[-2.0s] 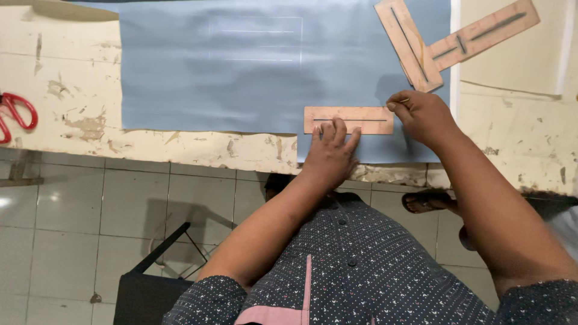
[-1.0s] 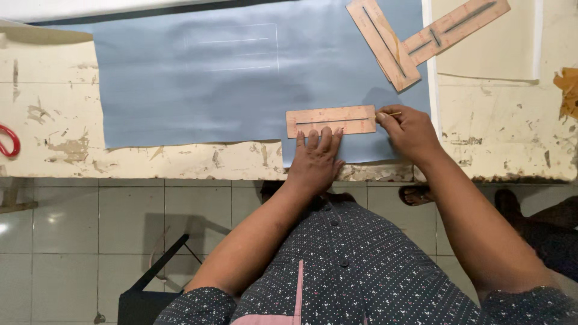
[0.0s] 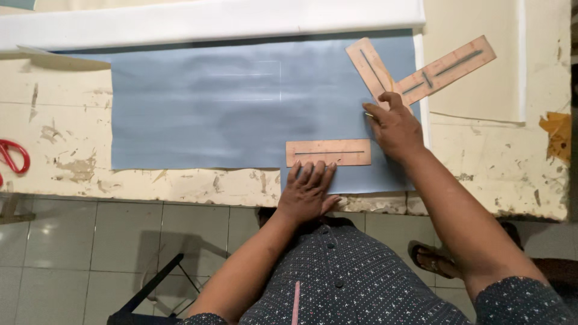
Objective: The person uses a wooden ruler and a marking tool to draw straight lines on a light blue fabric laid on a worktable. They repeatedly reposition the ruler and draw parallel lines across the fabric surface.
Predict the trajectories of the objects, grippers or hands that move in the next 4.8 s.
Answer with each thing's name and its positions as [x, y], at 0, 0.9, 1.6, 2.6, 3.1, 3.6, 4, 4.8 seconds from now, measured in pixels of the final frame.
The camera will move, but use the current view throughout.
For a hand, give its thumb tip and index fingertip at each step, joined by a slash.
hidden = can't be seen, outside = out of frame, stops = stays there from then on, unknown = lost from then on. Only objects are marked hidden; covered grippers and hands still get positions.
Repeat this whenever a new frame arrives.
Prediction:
slotted wooden ruler template: [329, 153] [328, 150] [317, 107] [333, 123] stops
slotted wooden template with tape stripe: [375, 79] [425, 85] stops
thin marking tool: [369, 115] [366, 138] [389, 113] [392, 121] [390, 123] [390, 122] [389, 122] [382, 121]
left hand: [338, 197]/[332, 163] [331, 186]/[323, 154] [311, 122]/[319, 127] [290, 138]/[288, 127] [288, 139]/[287, 128] [286, 136]/[287, 127] [288, 137]/[287, 128] [298, 138]/[304, 135]
right hand: [368, 114]/[362, 102] [355, 154]/[368, 132] [362, 122]/[367, 118] [371, 123]/[375, 104] [367, 123]/[370, 102] [368, 124]/[371, 103] [369, 125]/[373, 105] [364, 121]/[367, 101]

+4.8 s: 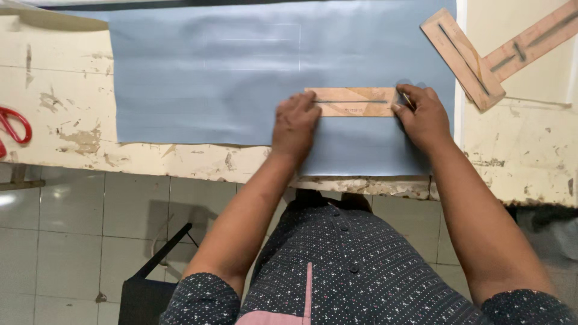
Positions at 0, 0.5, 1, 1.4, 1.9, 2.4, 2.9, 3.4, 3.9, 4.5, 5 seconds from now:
slotted wooden ruler template: [350, 102] [352, 103] [355, 102] [355, 102] [356, 101] [352, 105] [348, 106] [348, 106] [350, 105] [354, 105] [356, 74]
thin marking tool: [407, 100] [378, 81] [314, 91] [313, 87] [311, 80] [398, 86] [407, 89] [406, 103] [371, 104] [397, 84] hidden
left hand: [314, 115]/[320, 112] [371, 148]/[368, 113] [372, 148]/[366, 120] [373, 148]/[368, 121] [373, 148]/[366, 122] [371, 148]/[368, 113] [367, 149]/[364, 114] [367, 150]/[363, 116] [369, 150]/[364, 118] [375, 150]/[366, 115] [378, 117]/[372, 77]
right hand: [388, 100]/[393, 77] [368, 79]/[375, 76] [305, 98]/[308, 99] [304, 93]/[306, 91] [306, 80]/[307, 79] [392, 87]/[392, 84] [404, 88]/[405, 86] [404, 105]/[406, 104] [368, 99]/[370, 95] [393, 85]/[391, 80] [389, 86]/[403, 50]

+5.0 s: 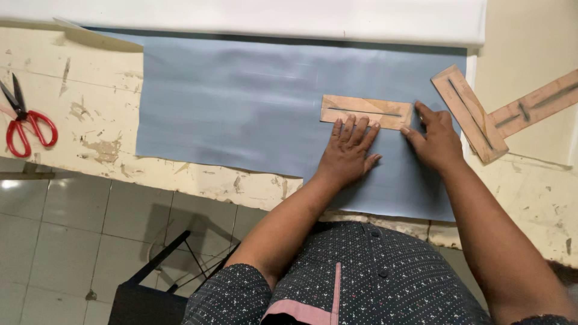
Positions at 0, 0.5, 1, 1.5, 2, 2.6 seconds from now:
left hand: [384, 155]/[381, 117] [339, 114]/[331, 93] [320, 106]/[325, 93] [317, 107]/[323, 96] [321, 113]/[322, 102] [319, 114]/[321, 102]
right hand: [396, 127]/[413, 95] [392, 124]/[409, 85] [391, 121]/[406, 86] [396, 122]/[403, 90] stops

